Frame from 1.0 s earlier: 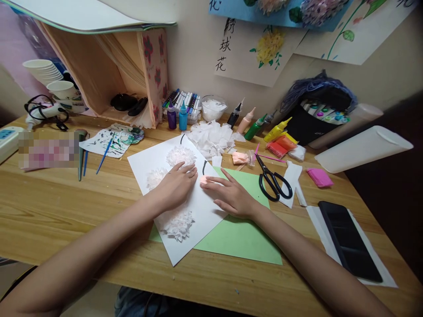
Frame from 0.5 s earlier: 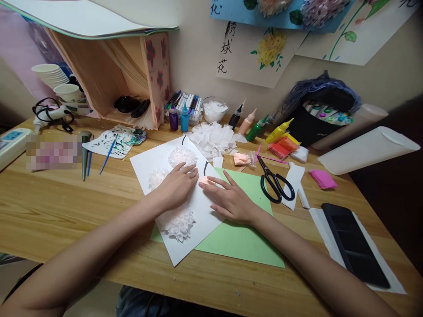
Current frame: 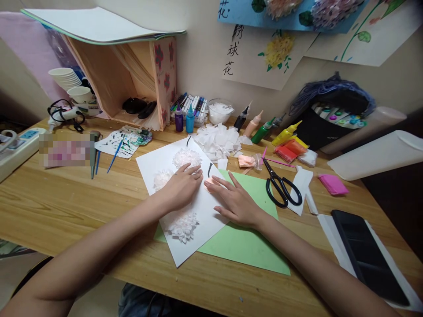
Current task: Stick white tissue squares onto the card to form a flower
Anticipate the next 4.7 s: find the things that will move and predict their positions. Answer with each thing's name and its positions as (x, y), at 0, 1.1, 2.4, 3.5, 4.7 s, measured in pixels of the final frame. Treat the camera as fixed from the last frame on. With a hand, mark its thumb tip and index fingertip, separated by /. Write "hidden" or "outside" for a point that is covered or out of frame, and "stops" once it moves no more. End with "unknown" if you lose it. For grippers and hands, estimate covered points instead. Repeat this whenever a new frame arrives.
right hand: (214, 208)/(205, 186) (218, 199)/(212, 177) (221, 210)/(209, 190) (224, 205)/(214, 184) (224, 202)/(213, 186)

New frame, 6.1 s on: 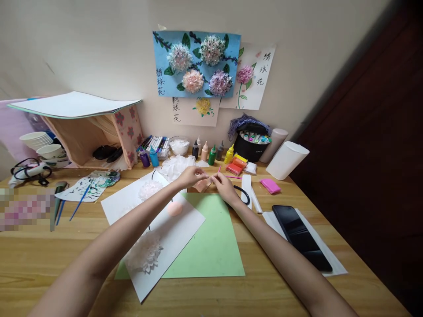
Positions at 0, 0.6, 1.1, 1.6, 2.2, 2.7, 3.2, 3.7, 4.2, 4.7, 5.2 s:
white card with tissue flowers: (151, 225) (151, 225) (151, 225) (151, 225) (151, 225) (156, 233) (146, 234) (149, 232) (149, 226) stops
small plastic bag of peach clay: (203, 183) (203, 186) (205, 183) (205, 184) (220, 181) (231, 175) (226, 177) stops
left hand: (209, 176)/(205, 178) (208, 176)/(203, 178) (206, 171)/(204, 174) (206, 172)/(205, 176) (164, 164)/(168, 171) (133, 193)/(130, 192) (109, 212)/(107, 215) (116, 203)/(117, 204) (136, 185)/(144, 187) stops
right hand: (212, 177)/(211, 181) (211, 178)/(211, 184) (213, 176)/(215, 184) (211, 178)/(211, 183) (223, 174)/(224, 178) (237, 173)/(238, 172) (202, 193)/(201, 191) (183, 212)/(175, 202) (176, 216)/(167, 205) (179, 213)/(169, 205) (178, 211)/(169, 201)

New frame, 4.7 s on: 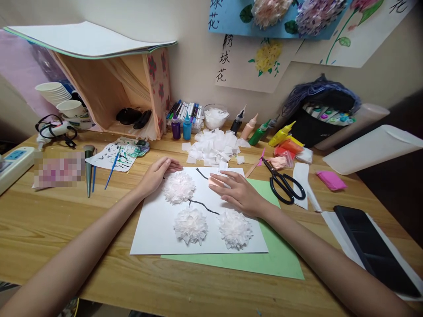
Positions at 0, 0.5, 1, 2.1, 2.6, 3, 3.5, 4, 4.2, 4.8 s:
right hand: (222, 197)/(209, 187) (222, 195)/(210, 182) (218, 201)/(207, 185) (220, 190)/(212, 174) (223, 188)/(215, 174) (225, 186)/(217, 173) (222, 191)/(216, 179) (227, 191)/(219, 185) (228, 192)/(219, 191) (224, 198)/(213, 188)

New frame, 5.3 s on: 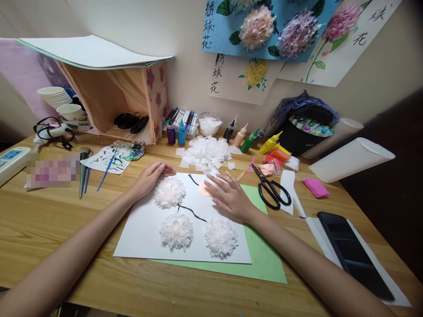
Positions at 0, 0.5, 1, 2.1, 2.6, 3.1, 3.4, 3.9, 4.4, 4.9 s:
wooden craft stick: (241, 175) (241, 175) (241, 175) hidden hidden (262, 171) (232, 177) (235, 175) (260, 184) (225, 188)
white tissue square: hidden hidden hidden (213, 177) (213, 177) (213, 177) (213, 177) (214, 180) (213, 194) (210, 188)
left hand: (167, 164)/(172, 169) (166, 164)/(172, 169) (166, 165)/(172, 170) (165, 165)/(171, 171) (166, 168)/(172, 169) (167, 168)/(172, 171) (174, 164)/(174, 168) (209, 180)/(206, 179) (207, 191)/(203, 192) (201, 185)/(200, 187)
right hand: (213, 200)/(203, 187) (212, 200)/(203, 185) (211, 205)/(201, 189) (235, 176)/(226, 173) (245, 175)/(240, 176) (255, 165)/(252, 166) (232, 170)/(222, 171) (241, 165)/(234, 173) (251, 175)/(240, 183) (230, 185)/(225, 199)

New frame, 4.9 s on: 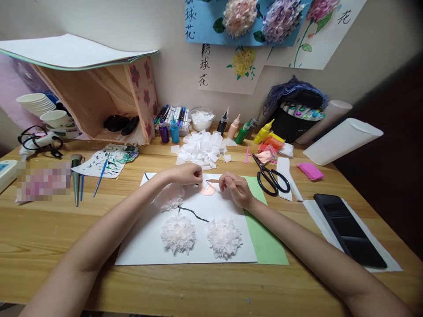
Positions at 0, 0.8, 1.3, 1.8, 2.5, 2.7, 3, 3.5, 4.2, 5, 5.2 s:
right hand: (227, 177)/(223, 191) (220, 177)/(216, 188) (221, 176)/(215, 187) (223, 172)/(215, 178) (216, 182)/(211, 186) (222, 176)/(214, 181) (219, 178)/(213, 182) (215, 174)/(211, 180) stops

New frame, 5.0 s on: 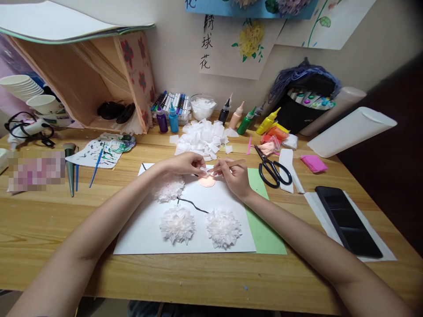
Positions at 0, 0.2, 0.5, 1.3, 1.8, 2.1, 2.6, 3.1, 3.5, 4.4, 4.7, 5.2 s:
wooden craft stick: (224, 166) (224, 167) (223, 164) (243, 163) (239, 165) (227, 167) (224, 169) (216, 170) (221, 169) (234, 162) (242, 153) (227, 166)
left hand: (206, 175)/(203, 172) (205, 173)/(203, 172) (206, 174)/(204, 170) (204, 176)/(205, 175) (206, 165)/(205, 166) (205, 162)/(203, 164) (202, 174)/(203, 169) (204, 167)/(203, 166) (201, 172)/(199, 169) (203, 171)/(199, 170) (204, 169)/(202, 168) (205, 166)/(201, 168)
right hand: (221, 161)/(214, 170) (218, 163)/(212, 171) (223, 156)/(216, 166) (236, 158)/(225, 156) (232, 161)/(226, 161) (215, 168)/(220, 166) (214, 171)/(219, 169) (206, 171)/(210, 167) (210, 169)/(216, 166) (222, 159)/(231, 159) (231, 151)/(238, 150) (216, 167)/(221, 165)

